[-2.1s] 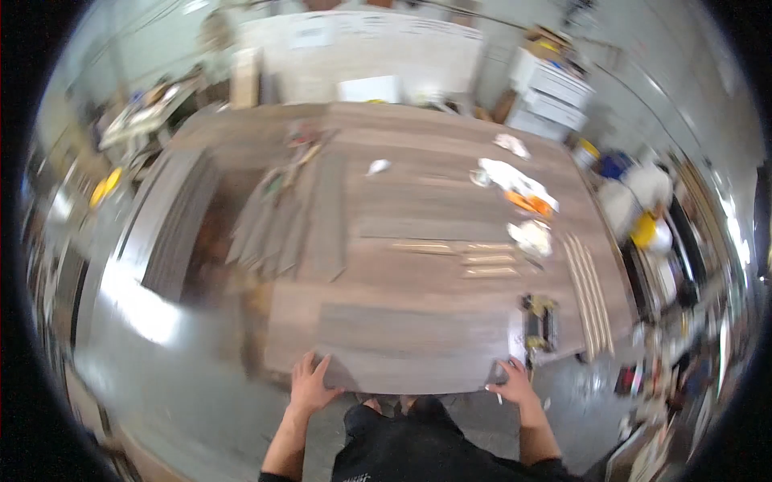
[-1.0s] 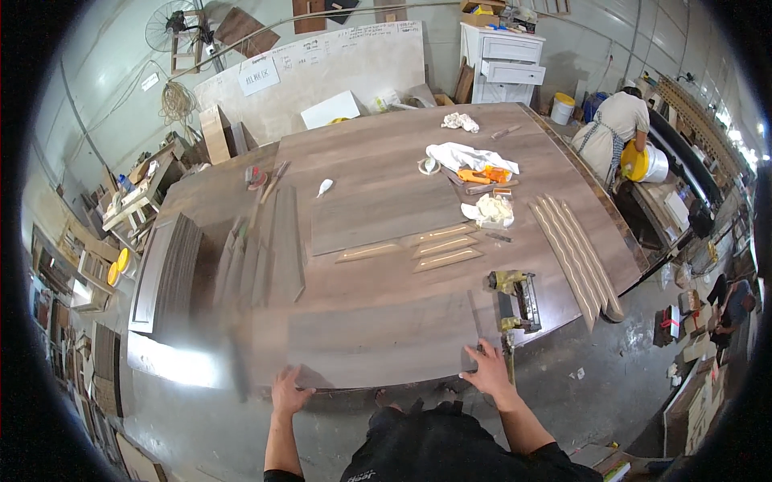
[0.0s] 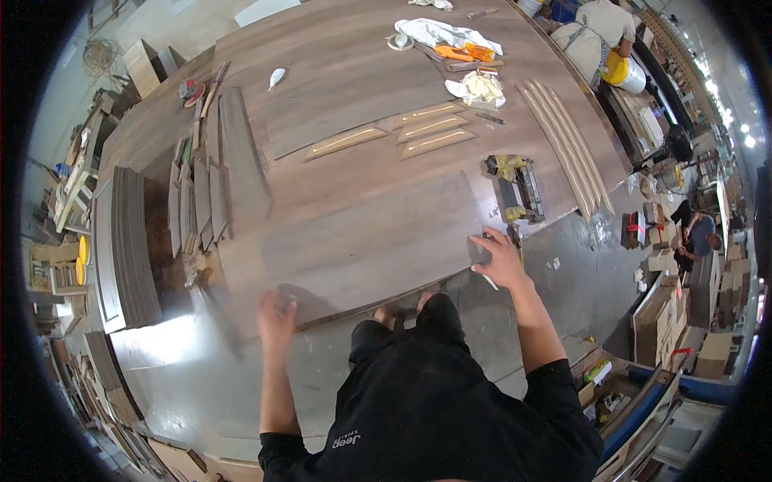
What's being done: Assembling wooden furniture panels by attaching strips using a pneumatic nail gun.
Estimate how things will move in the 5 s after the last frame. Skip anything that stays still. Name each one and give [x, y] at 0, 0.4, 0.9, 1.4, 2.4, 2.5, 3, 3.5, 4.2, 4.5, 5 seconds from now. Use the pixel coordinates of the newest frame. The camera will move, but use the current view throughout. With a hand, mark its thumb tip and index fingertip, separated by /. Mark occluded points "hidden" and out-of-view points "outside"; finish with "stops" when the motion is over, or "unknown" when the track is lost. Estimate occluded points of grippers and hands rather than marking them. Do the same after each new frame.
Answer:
long mitred wooden strip: [557, 148] [557, 148] [557, 148] [546, 153] [396, 221] [386, 207] [382, 197] [382, 196] [368, 195] stops
short mitred wooden strip: [345, 143] [345, 143] [345, 143] [345, 143] [345, 143] [345, 143] [345, 143] [345, 143] [356, 148] [352, 150] [426, 246]
left hand: [296, 307]/[279, 288] [293, 299]/[278, 284] [283, 287]/[272, 271] [361, 234]/[358, 215] [336, 251]/[333, 214] [343, 251]/[333, 218] [345, 232]/[338, 207] [345, 228]/[339, 206] [335, 175]/[319, 152] [338, 174]/[331, 159] [396, 236]/[403, 258]
right hand: [476, 267]/[474, 237] [473, 263]/[472, 235] [579, 224]/[592, 221] [556, 218]/[573, 208] [494, 201]/[477, 207] [478, 188]/[472, 188] [447, 183]/[454, 171] [453, 183]/[459, 173] [463, 187]/[471, 174] [474, 216]/[485, 199] [435, 253]/[434, 229]

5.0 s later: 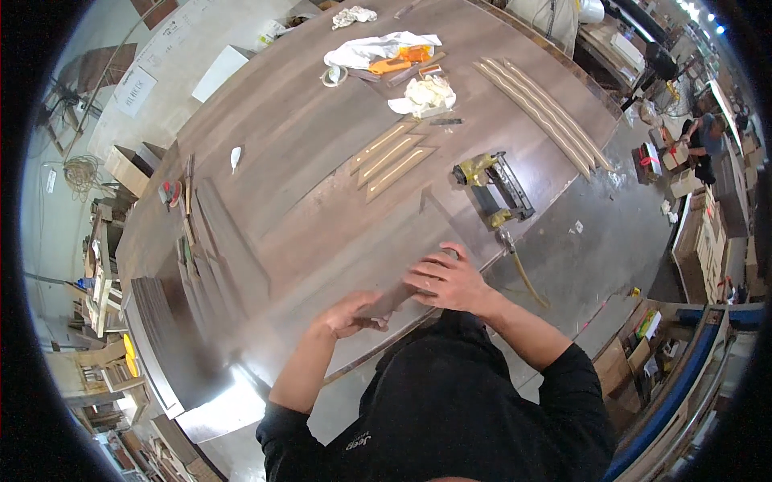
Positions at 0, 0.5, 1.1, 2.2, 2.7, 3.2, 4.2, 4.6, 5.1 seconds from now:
short mitred wooden strip: [402, 293] [441, 226] [442, 232] [444, 227] stops
long mitred wooden strip: [536, 116] [536, 116] [536, 116] [536, 116] [536, 116] [516, 121] [397, 315] [406, 326] [406, 313]
left hand: [375, 287]/[392, 302] [403, 230]/[387, 209] [399, 230]/[387, 212] [398, 230]/[386, 210] [364, 240]/[351, 224] [379, 258]/[368, 243] [347, 362]/[332, 338] [358, 371]/[345, 347] [371, 357]/[360, 335]
right hand: [420, 290]/[408, 270] [440, 242]/[453, 222] [421, 224]/[431, 204] [421, 224]/[431, 205] [589, 182]/[593, 183] [542, 184]/[556, 166] [455, 285]/[450, 280] [460, 286]/[464, 282] [469, 269]/[471, 272]

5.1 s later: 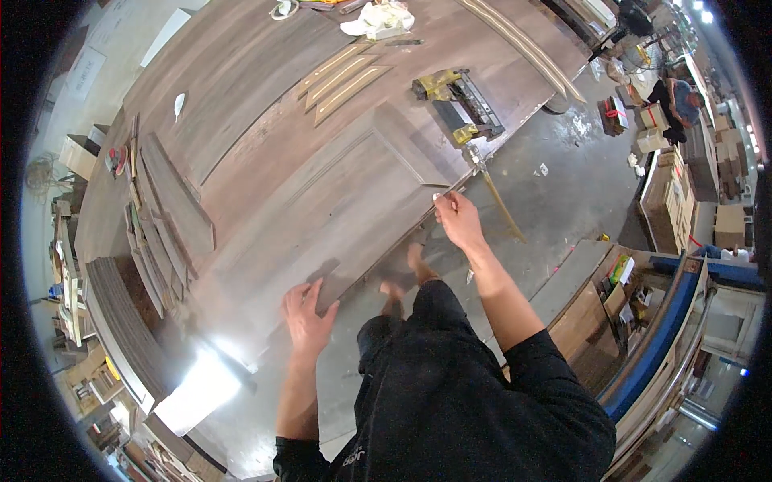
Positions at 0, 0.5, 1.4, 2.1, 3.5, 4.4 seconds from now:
short mitred wooden strip: [351, 94] [351, 94] [351, 94] [351, 94] [255, 280] [279, 244]
left hand: [333, 305]/[318, 280] [337, 299]/[322, 275] [333, 294]/[327, 274] [344, 302]/[325, 285] [266, 308]/[246, 310] [277, 278]/[265, 283]
right hand: [436, 196]/[438, 201] [439, 193]/[441, 195] [451, 192]/[439, 174] [388, 91]/[377, 62] [248, 249]/[237, 234] [258, 234]/[236, 229]

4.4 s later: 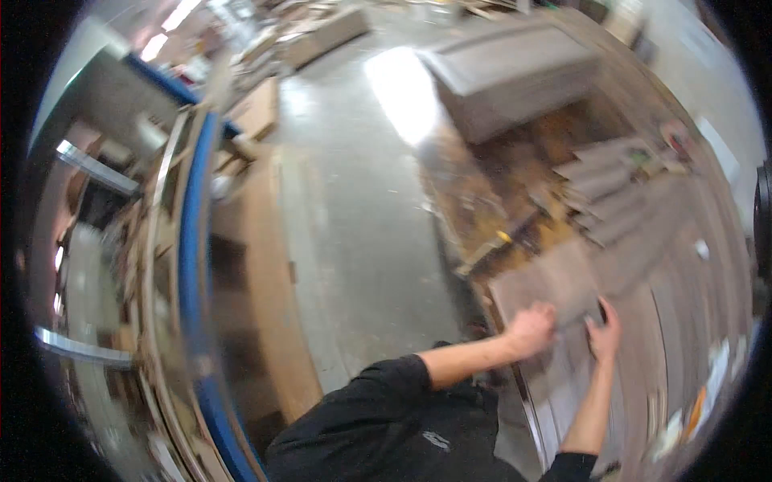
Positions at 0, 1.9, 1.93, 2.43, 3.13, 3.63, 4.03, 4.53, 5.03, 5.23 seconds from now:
grey wooden panel: [569, 398] [560, 415] [550, 395] [554, 437] stops
long mitred wooden strip: [609, 398] [599, 404] [591, 382] [590, 413] stops
short mitred wooden strip: hidden [567, 464] [558, 451] [564, 467] stops
long mitred wooden strip: [539, 410] [519, 430] [509, 409] [524, 447] stops
short mitred wooden strip: [564, 325] [561, 379] [550, 350] [525, 353] stops
left hand: [547, 333]/[544, 313] [540, 321]/[557, 300] [551, 336]/[573, 321] [544, 465]/[552, 470] [548, 460]/[555, 463] [545, 459]/[552, 462] [544, 463]/[551, 466] [542, 463]/[550, 466] [521, 464]/[542, 471] [520, 464]/[539, 468]
right hand: [584, 316]/[594, 292] [543, 475]/[550, 480] [535, 478]/outside [525, 459]/[522, 472] [530, 458]/[528, 471] [526, 452]/[525, 468] [525, 457]/[523, 467] [525, 456]/[524, 469] outside [607, 463]/[616, 464]

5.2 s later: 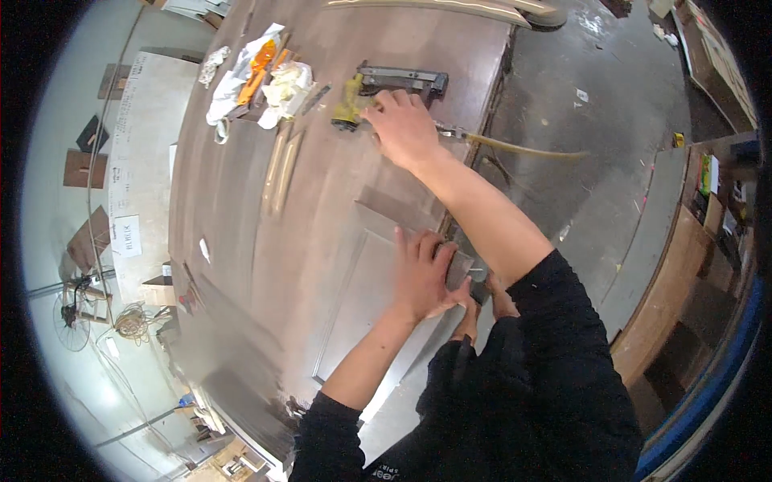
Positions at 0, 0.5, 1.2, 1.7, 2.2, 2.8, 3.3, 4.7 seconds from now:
long mitred wooden strip: [330, 289] [330, 289] [330, 289] [330, 289] [330, 289] [330, 289] [330, 289] [337, 264]
short mitred wooden strip: [408, 237] [408, 237] [408, 237] [408, 237] [408, 237] [408, 237] [408, 237] [441, 243]
long mitred wooden strip: [413, 343] [413, 343] [413, 343] [413, 343] [413, 343] hidden hidden [392, 348]
short mitred wooden strip: [338, 408] [338, 408] [338, 408] [338, 408] [338, 408] hidden hidden [295, 358]
yellow pneumatic nail gun: [384, 94] [512, 166] [500, 301] [496, 300] [536, 309] [531, 210] [428, 127] [411, 87]
left hand: [462, 279]/[452, 245] [462, 275]/[447, 243] [441, 268]/[440, 239] [439, 268]/[439, 239] [450, 266]/[445, 237] [449, 277]/[437, 260] [395, 285]/[379, 271] [395, 282]/[368, 275]
right hand: [378, 130]/[367, 114] [485, 200]/[525, 119] [498, 324]/[493, 270] [492, 321]/[489, 266] [515, 325]/[532, 282] [517, 232]/[513, 161] [418, 150]/[380, 130] [438, 197]/[433, 169]

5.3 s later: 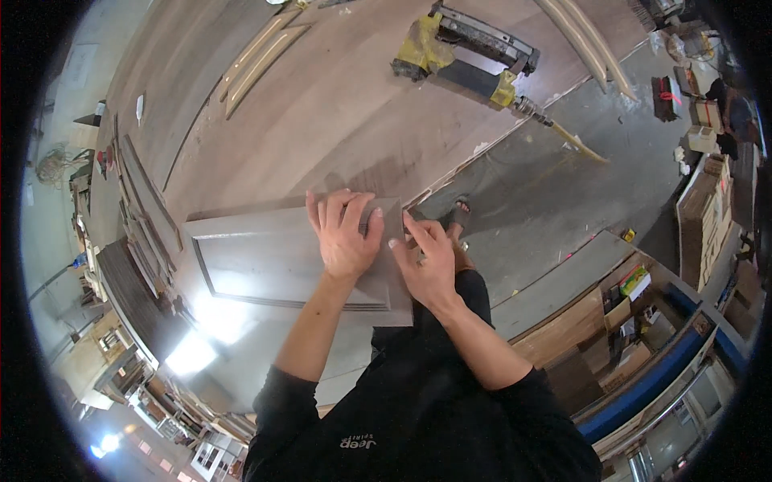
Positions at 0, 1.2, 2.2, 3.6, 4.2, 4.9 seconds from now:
grey wooden panel: [296, 259] [296, 259] [296, 259] [297, 262] [326, 275] [301, 305]
long mitred wooden strip: [283, 219] [283, 219] [283, 219] [288, 213] [350, 233] [263, 278]
short mitred wooden strip: [396, 263] [396, 263] [396, 263] [396, 262] [415, 341] [340, 241]
long mitred wooden strip: [289, 311] [289, 311] [289, 311] [301, 312] [305, 303] [339, 326]
short mitred wooden strip: [195, 265] [195, 265] [195, 265] [198, 266] [222, 208] [278, 352]
yellow pneumatic nail gun: [462, 55] [460, 60] [450, 241] [450, 72] stops
left hand: [373, 210]/[369, 195] [396, 232]/[376, 200] [376, 242]/[367, 217] [333, 321]/[311, 322] [366, 339]/[346, 324] [300, 359]/[287, 350]
right hand: [395, 242]/[405, 211] [431, 82]/[427, 28] [457, 264]/[429, 220] [412, 102]/[390, 62] [409, 260]/[409, 248] [364, 285]/[366, 270]

